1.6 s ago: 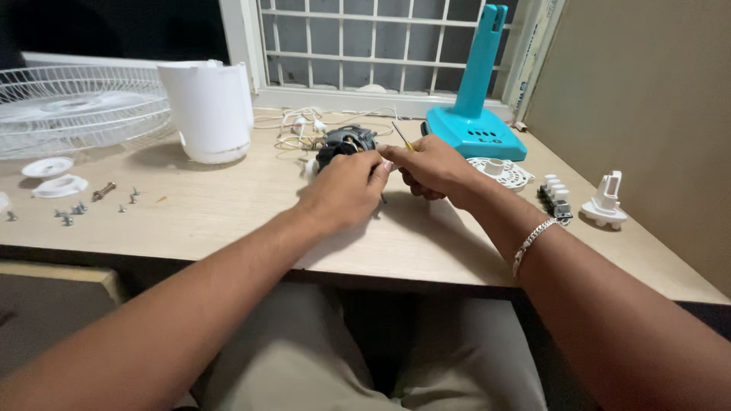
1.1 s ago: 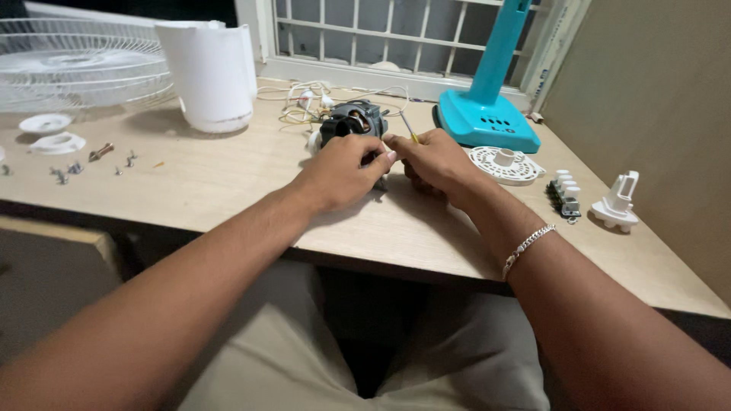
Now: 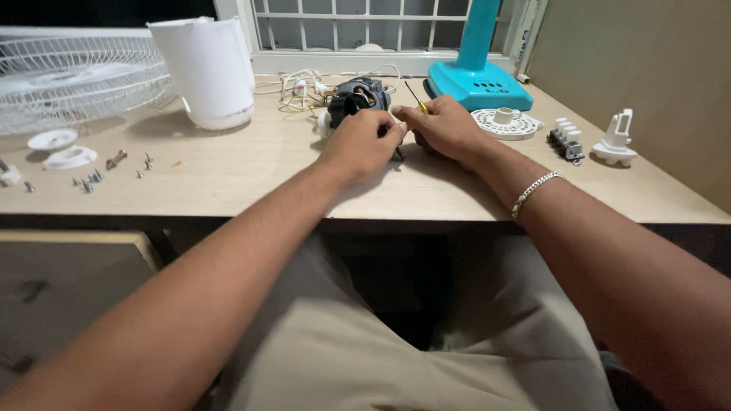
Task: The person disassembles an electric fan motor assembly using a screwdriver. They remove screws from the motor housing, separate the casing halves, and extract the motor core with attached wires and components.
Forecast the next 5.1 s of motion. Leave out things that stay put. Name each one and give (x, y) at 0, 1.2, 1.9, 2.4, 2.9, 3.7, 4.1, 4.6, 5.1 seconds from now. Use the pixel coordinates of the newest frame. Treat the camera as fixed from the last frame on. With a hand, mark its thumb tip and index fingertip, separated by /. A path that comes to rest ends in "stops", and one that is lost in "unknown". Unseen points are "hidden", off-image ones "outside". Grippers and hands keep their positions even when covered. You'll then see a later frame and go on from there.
yellow-handled screwdriver: (420, 105) (419, 103) (458, 106) (442, 120) (441, 126) (474, 163) stops
black gearbox cover with white plastic shaft: (396, 135) (395, 131) (411, 134) (401, 141) (380, 120) (397, 111) (397, 110) (390, 134) (386, 126)
left hand: (405, 125)/(396, 136) (402, 126)/(394, 134) (405, 138)/(392, 142) (377, 147)/(386, 156) (370, 116)/(371, 145) (395, 133)/(398, 131) (387, 133)/(376, 133) (377, 115)/(402, 109) (381, 97)/(371, 104)
right hand: (396, 110)/(419, 138) (395, 108)/(413, 136) (431, 107)/(441, 139) (418, 111)/(433, 155) (416, 124)/(441, 126) (389, 114)/(395, 109) (401, 108)/(389, 113) (409, 104)/(385, 127) (414, 96)/(400, 139)

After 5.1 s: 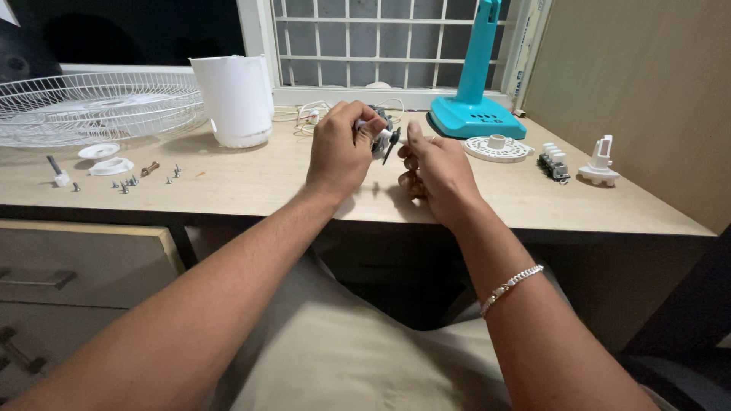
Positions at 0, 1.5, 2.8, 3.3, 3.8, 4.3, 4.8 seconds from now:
black gearbox cover with white plastic shaft: (389, 143) (410, 148) (395, 144) (381, 150) (387, 147) (395, 154) (389, 150)
left hand: (385, 117)/(376, 123) (396, 112)/(386, 148) (409, 123)/(394, 138) (396, 160)/(380, 144) (403, 130)/(380, 150) (394, 147)/(374, 176) (385, 136)/(365, 171)
right hand: (414, 117)/(401, 155) (426, 115)/(420, 166) (412, 126)/(409, 160) (400, 132)/(406, 149) (408, 130)/(408, 158) (406, 118)/(412, 163) (398, 126)/(408, 167)

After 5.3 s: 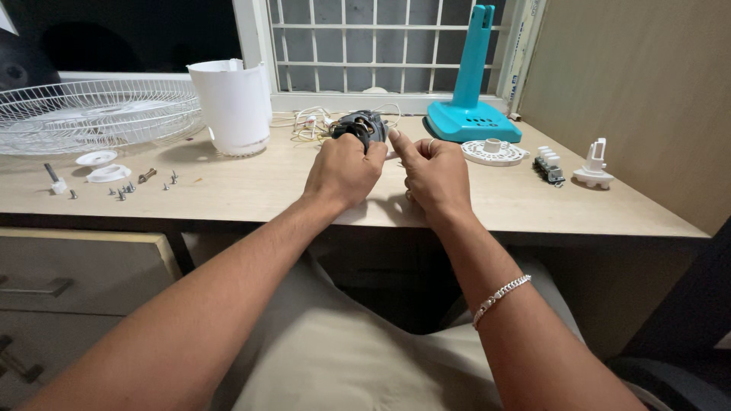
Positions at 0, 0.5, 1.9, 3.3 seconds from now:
left hand: (380, 139)/(366, 170) (384, 148)/(365, 179) (403, 144)/(378, 170) (382, 137)/(367, 174)
right hand: (392, 131)/(402, 166) (404, 130)/(408, 175) (408, 118)/(410, 178) (403, 133)/(396, 171)

